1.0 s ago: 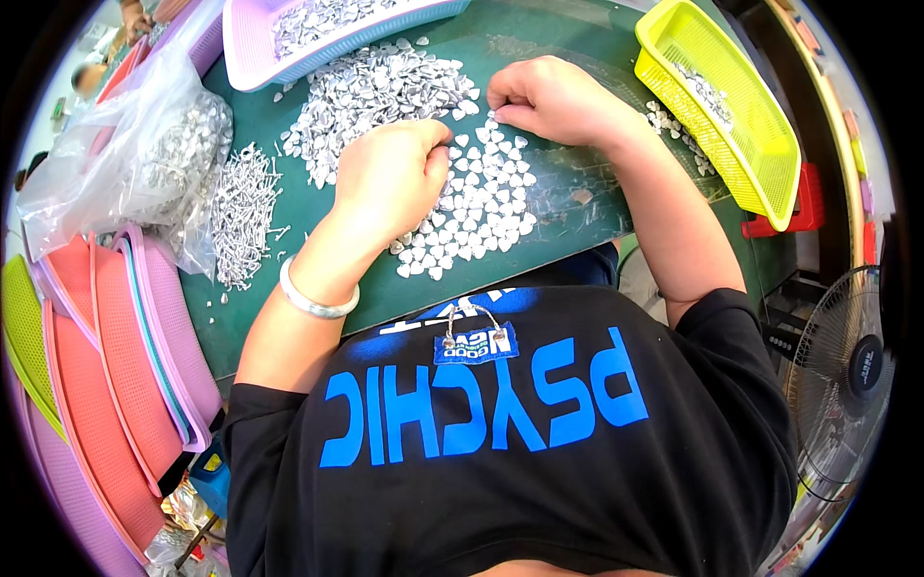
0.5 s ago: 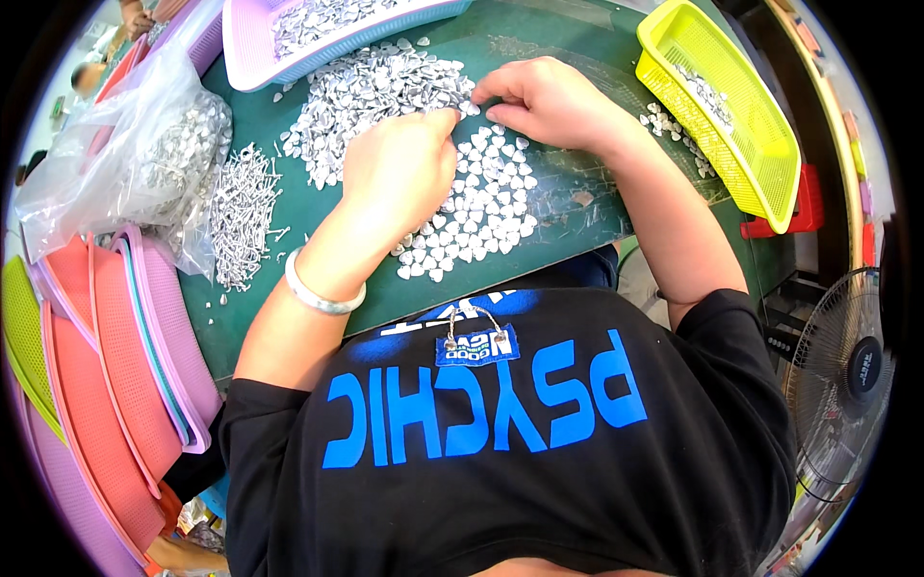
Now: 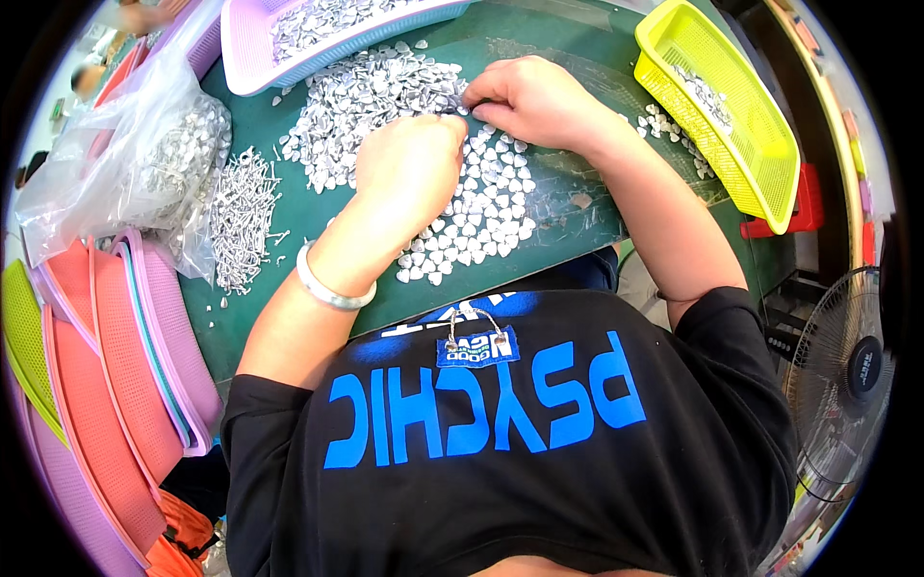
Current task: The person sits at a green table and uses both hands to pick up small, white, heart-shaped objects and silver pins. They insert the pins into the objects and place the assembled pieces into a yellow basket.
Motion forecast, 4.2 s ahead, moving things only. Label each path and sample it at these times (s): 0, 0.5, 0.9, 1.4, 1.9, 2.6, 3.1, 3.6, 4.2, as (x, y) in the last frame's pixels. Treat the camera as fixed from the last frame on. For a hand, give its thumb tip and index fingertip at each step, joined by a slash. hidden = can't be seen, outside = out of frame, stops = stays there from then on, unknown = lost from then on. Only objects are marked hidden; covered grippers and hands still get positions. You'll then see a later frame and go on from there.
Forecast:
yellow plastic basket: (718, 114) (718, 114) (718, 114) (718, 114) (718, 114) (718, 114) (718, 114) (718, 114) (740, 94)
batch of white heart-shaped pieces: (478, 209) (478, 209) (478, 209) (478, 209) (478, 209) (455, 214) (435, 225) (454, 220) (448, 242)
few small silvery heart pieces: (465, 110) (476, 100) (498, 97) hidden hidden hidden hidden hidden hidden
left hand: (455, 144)/(453, 138) (454, 139)/(449, 135) (443, 112)/(444, 104) (361, 106)/(365, 98) (363, 139)/(372, 127) (387, 246)/(383, 209) (413, 268)/(392, 210) (423, 257)/(396, 196) (454, 326)/(453, 301)
right hand: (484, 112)/(474, 101) (488, 103)/(479, 93) (490, 86)/(473, 90) outside (458, 114)/(437, 104) (496, 182)/(479, 143) (450, 203)/(435, 174) (499, 163)/(482, 139) (745, 117)/(748, 93)

